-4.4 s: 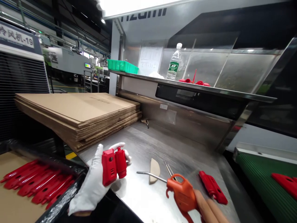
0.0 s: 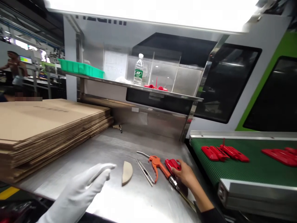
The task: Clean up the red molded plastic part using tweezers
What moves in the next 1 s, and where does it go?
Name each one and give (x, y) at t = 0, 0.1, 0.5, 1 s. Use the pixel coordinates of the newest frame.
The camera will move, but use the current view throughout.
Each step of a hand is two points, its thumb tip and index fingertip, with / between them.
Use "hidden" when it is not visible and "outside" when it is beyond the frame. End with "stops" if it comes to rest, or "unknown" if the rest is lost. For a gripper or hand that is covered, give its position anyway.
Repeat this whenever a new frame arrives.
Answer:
red molded plastic part: (173, 166) (171, 165) (127, 194) (120, 204)
metal tweezers: (145, 172) (145, 172) (145, 172) (142, 161)
left hand: (110, 174)/(113, 167) (121, 165)/(123, 160) (117, 177)/(118, 169) (120, 180)/(127, 183)
right hand: (173, 166)/(176, 161) (172, 166)/(175, 160) (144, 173)/(147, 159) (145, 163)/(143, 165)

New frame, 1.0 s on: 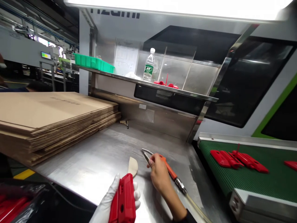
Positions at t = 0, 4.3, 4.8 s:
red molded plastic part: (124, 201) (133, 217) (133, 219)
left hand: (125, 176)/(132, 180) (146, 186)/(140, 190) (145, 189)/(140, 194)

